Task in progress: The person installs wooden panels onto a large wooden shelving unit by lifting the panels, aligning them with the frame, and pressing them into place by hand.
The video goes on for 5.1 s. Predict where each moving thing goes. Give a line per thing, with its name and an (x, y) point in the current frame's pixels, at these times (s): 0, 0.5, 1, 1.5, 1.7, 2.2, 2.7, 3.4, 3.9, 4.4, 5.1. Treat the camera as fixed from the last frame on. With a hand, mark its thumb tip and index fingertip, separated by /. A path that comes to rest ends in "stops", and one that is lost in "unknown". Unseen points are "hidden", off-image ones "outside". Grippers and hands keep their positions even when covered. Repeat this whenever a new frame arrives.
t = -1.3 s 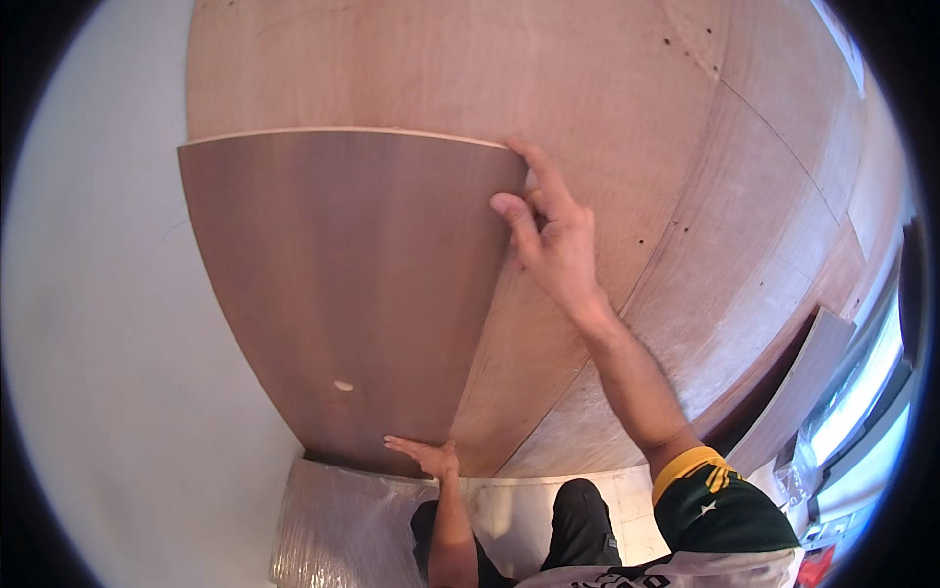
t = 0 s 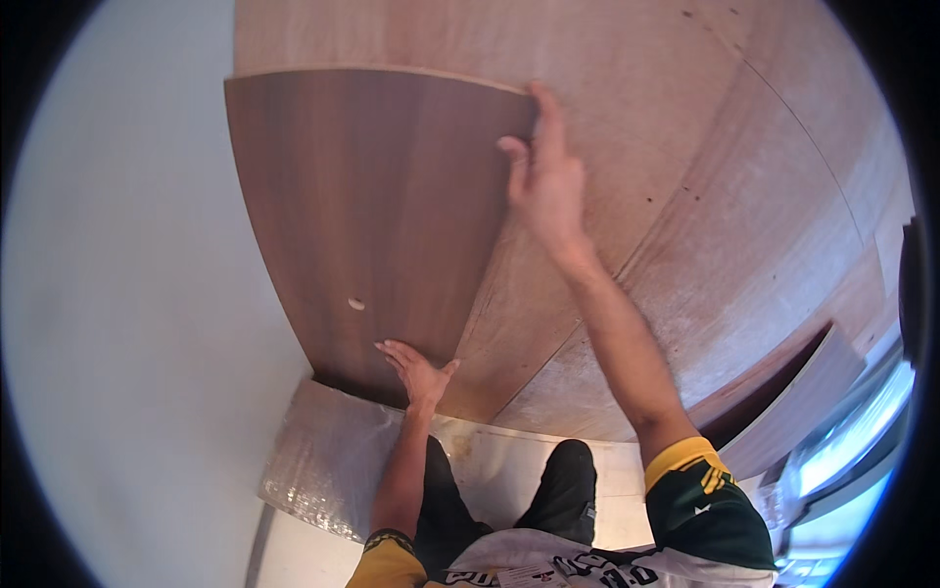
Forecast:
dark brown wooden panel: (374, 235) (412, 270) (427, 296) (448, 314) (449, 310) (420, 268) (403, 260) (400, 269) (406, 273) (410, 272) (414, 266)
left hand: (455, 362)/(390, 342) (526, 197)/(484, 90) (524, 172)/(474, 88) (519, 154)/(485, 80) (522, 152)/(486, 79) (531, 164)/(491, 80) (528, 170)/(488, 87) (537, 176)/(486, 89) (530, 169)/(482, 85) (535, 167)/(489, 87) (521, 161)/(479, 80)
right hand: (509, 142)/(545, 89) (557, 182)/(598, 143) (628, 301)/(643, 283) (478, 512)/(484, 511) (481, 505)/(485, 503) (483, 507)/(489, 509) (485, 505)/(489, 506) (480, 497)/(482, 497) stops

